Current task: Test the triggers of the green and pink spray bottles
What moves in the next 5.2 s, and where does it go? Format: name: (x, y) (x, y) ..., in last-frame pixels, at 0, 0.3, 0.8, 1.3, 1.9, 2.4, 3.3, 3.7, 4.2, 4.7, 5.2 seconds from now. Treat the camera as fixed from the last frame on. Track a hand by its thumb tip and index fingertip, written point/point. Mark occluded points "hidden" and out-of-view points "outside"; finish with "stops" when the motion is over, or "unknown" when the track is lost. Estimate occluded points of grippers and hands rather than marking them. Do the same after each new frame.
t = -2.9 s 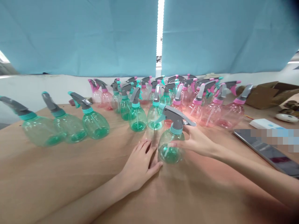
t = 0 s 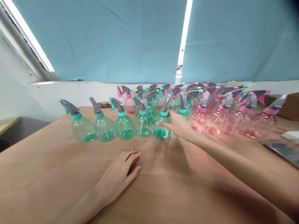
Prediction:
green spray bottle: (163, 124) (171, 138) (207, 157) (218, 152) (218, 147) (218, 147) (218, 144) (216, 145) (215, 146) (216, 146) (219, 144)
left hand: (138, 165)/(141, 156) (154, 161)/(151, 142) (215, 181)/(198, 147) (224, 179)/(206, 142) (195, 165)/(189, 146) (195, 165)/(190, 147) (190, 160)/(189, 147) (187, 158)/(188, 149) stops
right hand: (158, 122)/(165, 118) (170, 141)/(168, 128) (219, 163)/(203, 142) (213, 136)/(204, 125) (213, 136)/(221, 136) (214, 137)/(224, 138) (205, 135)/(194, 121) (206, 137)/(193, 122) (208, 138)/(194, 125) (209, 138)/(197, 129) (214, 136)/(220, 136)

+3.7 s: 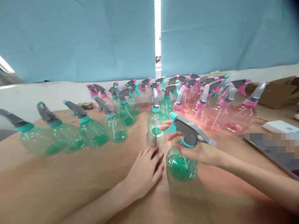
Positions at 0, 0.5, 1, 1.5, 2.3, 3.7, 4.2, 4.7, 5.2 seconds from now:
right hand: (174, 144)/(160, 129) (177, 145)/(162, 131) (178, 146)/(165, 136) (180, 145)/(186, 145) (177, 144)/(162, 117) (177, 145)/(160, 124) (179, 146)/(162, 131) (181, 145)/(175, 145) (179, 146)/(165, 136)

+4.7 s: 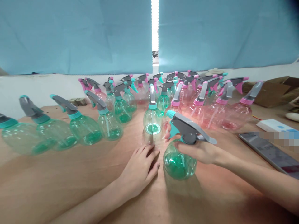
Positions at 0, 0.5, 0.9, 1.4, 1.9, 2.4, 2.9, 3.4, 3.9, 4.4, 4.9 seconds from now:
right hand: (176, 144)/(170, 144) (174, 145)/(160, 134) (173, 143)/(158, 124) (172, 141)/(160, 134) (172, 141)/(161, 135) (173, 141)/(157, 124) (177, 145)/(166, 140) (177, 144)/(164, 135) (173, 144)/(158, 123) stops

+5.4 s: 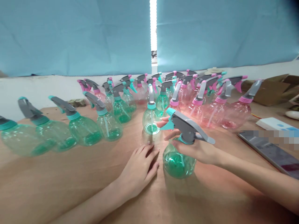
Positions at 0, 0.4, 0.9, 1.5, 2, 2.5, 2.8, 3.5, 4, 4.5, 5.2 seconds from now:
green spray bottle: (180, 152) (180, 152) (181, 152) (180, 152) (180, 152) (178, 152) (178, 151) (171, 153) (136, 135) (128, 125) (130, 120)
left hand: (157, 162)/(160, 150) (157, 162)/(161, 151) (157, 163)/(161, 151) (157, 162)/(160, 151) (157, 163)/(161, 150) (158, 163)/(160, 151) (157, 162)/(160, 152) (139, 165)/(144, 154) (119, 169)/(127, 164) (120, 170)/(127, 167) (118, 168)/(127, 165)
right hand: (172, 141)/(155, 122) (173, 142)/(158, 129) (175, 144)/(162, 133) (174, 142)/(158, 124) (169, 142)/(157, 117) (172, 139)/(165, 129) (171, 139)/(167, 134) (172, 159)/(175, 137) (134, 139)/(142, 125) (125, 127)/(132, 116) (137, 124)/(141, 117)

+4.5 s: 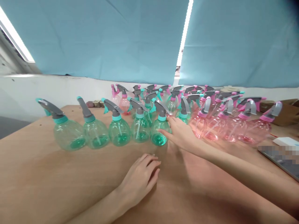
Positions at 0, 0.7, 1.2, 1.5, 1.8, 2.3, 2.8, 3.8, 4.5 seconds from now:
pale green spray bottle: (184, 118) (184, 118) (180, 124) (186, 131) (204, 157) (233, 165) (233, 156) (229, 151) (225, 152)
left hand: (156, 169)/(162, 167) (155, 167)/(162, 165) (158, 164)/(164, 163) (165, 162)/(166, 152) (204, 174)/(188, 143) (240, 190)/(217, 150) (200, 173)/(192, 150) (189, 166)/(185, 152) (189, 167)/(185, 153)
right hand: (159, 129)/(163, 120) (175, 128)/(175, 122) (176, 121)/(182, 115) (182, 129)/(186, 126) (209, 161)/(207, 152) (220, 149)/(212, 133) (218, 145)/(207, 127) (213, 140)/(201, 127) (210, 140)/(201, 133)

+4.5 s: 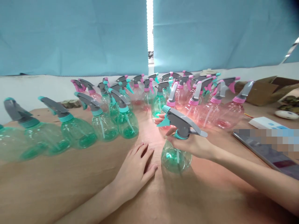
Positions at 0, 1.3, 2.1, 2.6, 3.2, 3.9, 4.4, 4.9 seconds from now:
right hand: (168, 136)/(159, 129) (172, 139)/(170, 140) (172, 140)/(165, 136) (171, 137)/(168, 137) (170, 137)/(168, 138) (167, 136)/(156, 126) (169, 137)/(166, 137) (171, 139)/(158, 129)

